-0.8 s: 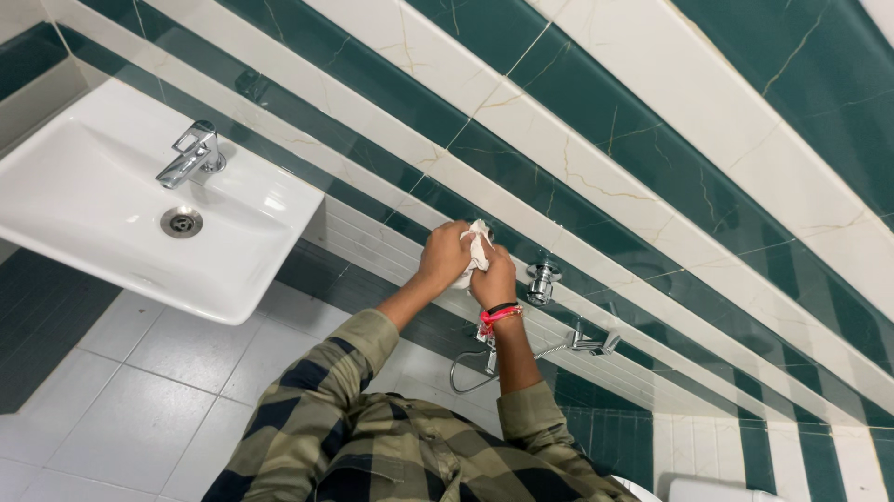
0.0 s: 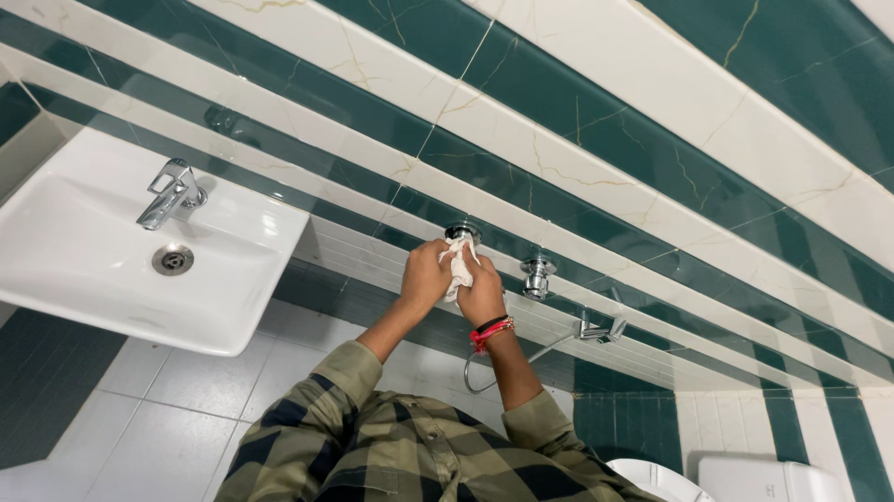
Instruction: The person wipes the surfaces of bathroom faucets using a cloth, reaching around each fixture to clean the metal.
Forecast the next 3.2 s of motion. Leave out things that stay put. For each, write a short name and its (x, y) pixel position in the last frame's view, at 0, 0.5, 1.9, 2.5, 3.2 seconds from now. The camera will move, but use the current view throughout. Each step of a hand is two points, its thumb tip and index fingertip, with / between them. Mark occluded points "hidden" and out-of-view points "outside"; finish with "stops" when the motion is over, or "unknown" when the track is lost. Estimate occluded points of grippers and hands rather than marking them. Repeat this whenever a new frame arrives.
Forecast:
white cleaning cloth: (458, 262) (456, 251) (455, 249) (453, 261) (379, 338)
left hand: (452, 253)/(449, 251) (451, 237)/(447, 235) (460, 262)/(458, 242) (447, 270)/(453, 251) (370, 336)/(358, 319)
right hand: (469, 283)/(465, 243) (468, 272)/(462, 234) (460, 267)/(464, 249) (457, 280)/(461, 261) (394, 346)/(383, 325)

